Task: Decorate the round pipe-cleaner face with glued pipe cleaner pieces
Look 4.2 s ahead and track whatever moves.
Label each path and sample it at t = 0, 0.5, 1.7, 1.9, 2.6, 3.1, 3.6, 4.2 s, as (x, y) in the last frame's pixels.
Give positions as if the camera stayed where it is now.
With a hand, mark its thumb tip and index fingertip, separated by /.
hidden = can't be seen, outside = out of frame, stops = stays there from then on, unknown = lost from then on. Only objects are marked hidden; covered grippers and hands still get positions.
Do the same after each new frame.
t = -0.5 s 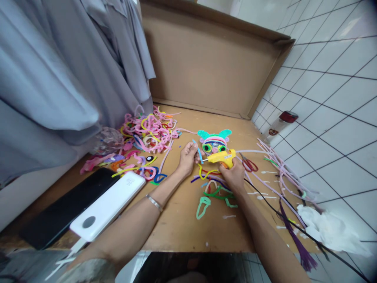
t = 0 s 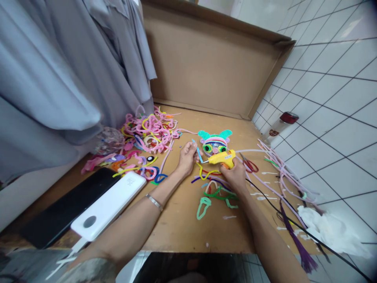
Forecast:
yellow hot glue gun: (223, 158) (223, 158) (223, 158) (224, 158) (223, 158) (224, 158) (264, 156) (262, 157)
left hand: (199, 142)/(195, 149) (200, 144)/(197, 150) (200, 144)/(197, 150) (200, 144)/(197, 150) (199, 144)/(196, 150) (198, 143)/(193, 148) (203, 148)/(196, 152) (207, 151)/(202, 155)
right hand: (222, 165)/(225, 163) (222, 165)/(226, 165) (222, 165)/(226, 165) (222, 165)/(225, 164) (221, 165)/(224, 164) (224, 165)/(227, 164) (262, 161)/(271, 160) (263, 159)/(271, 158)

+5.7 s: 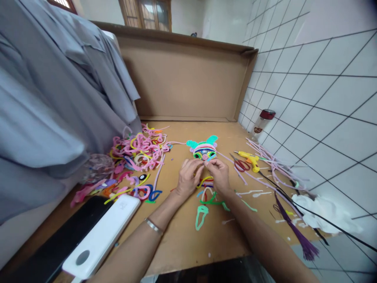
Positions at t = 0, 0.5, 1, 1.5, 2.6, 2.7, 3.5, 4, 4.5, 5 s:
short light blue pipe cleaner: (209, 160) (207, 159) (208, 161) (207, 159) (208, 159) (208, 158) (215, 157) (219, 154) stops
left hand: (203, 168)/(205, 165) (200, 165)/(203, 165) (201, 166)/(203, 166) (202, 166)/(204, 166) (203, 165)/(203, 166) (203, 165)/(204, 166) (210, 160)/(210, 159) (213, 156)/(216, 157) stops
right hand: (205, 162)/(208, 166) (203, 163)/(206, 166) (203, 164)/(207, 167) (204, 163)/(207, 166) (205, 162)/(206, 166) (205, 162)/(206, 166) (213, 158)/(211, 163) (217, 155)/(216, 160) stops

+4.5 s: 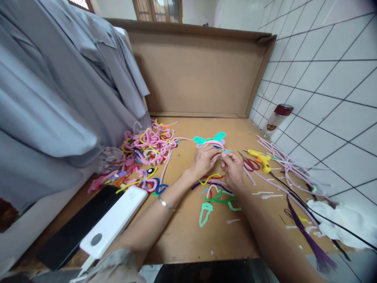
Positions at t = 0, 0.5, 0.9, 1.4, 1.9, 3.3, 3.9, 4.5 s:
short light blue pipe cleaner: (226, 152) (227, 152) (227, 152) (221, 148) (218, 144) (218, 146) stops
left hand: (221, 154)/(223, 154) (221, 154)/(223, 154) (221, 153)/(224, 154) (214, 147)/(215, 149) (210, 147)/(210, 148) (208, 149)/(208, 152) (208, 151)/(207, 154) (210, 152)/(209, 152)
right hand: (222, 153)/(223, 159) (222, 153)/(223, 159) (222, 154)/(222, 158) (224, 154)/(221, 153) (227, 145)/(228, 141) (220, 151)/(221, 145) stops

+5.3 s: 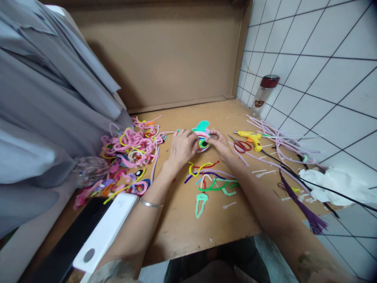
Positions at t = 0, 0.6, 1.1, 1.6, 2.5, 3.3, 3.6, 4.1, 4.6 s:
right hand: (205, 139)/(208, 133) (206, 139)/(208, 133) (207, 140)/(208, 133) (206, 140)/(208, 134) (206, 139)/(208, 134) (205, 137)/(208, 133) (212, 132)/(212, 135) (207, 138)/(206, 141) (206, 135)/(205, 135)

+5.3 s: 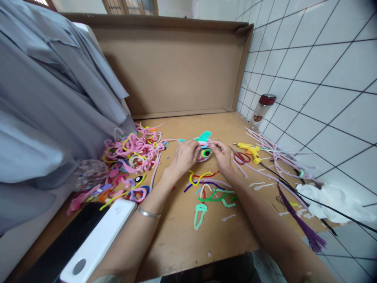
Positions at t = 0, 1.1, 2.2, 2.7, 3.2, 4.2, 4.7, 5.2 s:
short light blue pipe cleaner: (204, 145) (204, 147) (205, 150) (207, 147) (197, 135) (167, 129) (193, 143) (198, 148)
round pipe-cleaner face with teal ears: (203, 149) (203, 150) (199, 149) (192, 147) (192, 147) (178, 149) (193, 148) (199, 149)
left hand: (198, 148)/(199, 150) (200, 149)/(200, 152) (196, 143)/(197, 148) (208, 150)/(207, 147) (200, 137)/(197, 141) (166, 135)/(165, 139) (188, 146)/(188, 151) (192, 150)/(191, 154)
right hand: (210, 145)/(208, 145) (207, 147)/(205, 148) (212, 146)/(212, 146) (213, 143)/(215, 145) (203, 151)/(204, 152) (181, 146)/(184, 133) (195, 150)/(201, 140) (195, 153)/(201, 139)

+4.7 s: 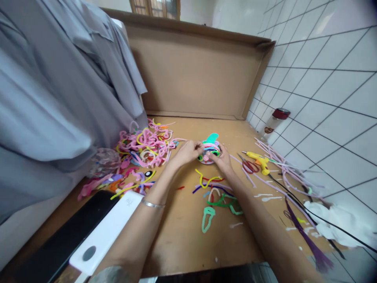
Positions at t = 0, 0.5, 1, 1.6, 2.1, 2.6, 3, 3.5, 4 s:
round pipe-cleaner face with teal ears: (210, 151) (216, 153) stops
right hand: (208, 154)/(213, 144) (207, 156)/(214, 144) (208, 156)/(214, 144) (208, 156)/(214, 143) (214, 156)/(215, 143) (213, 155)/(215, 144) (215, 156)/(215, 144) (217, 155)/(215, 144) (216, 153)/(215, 144)

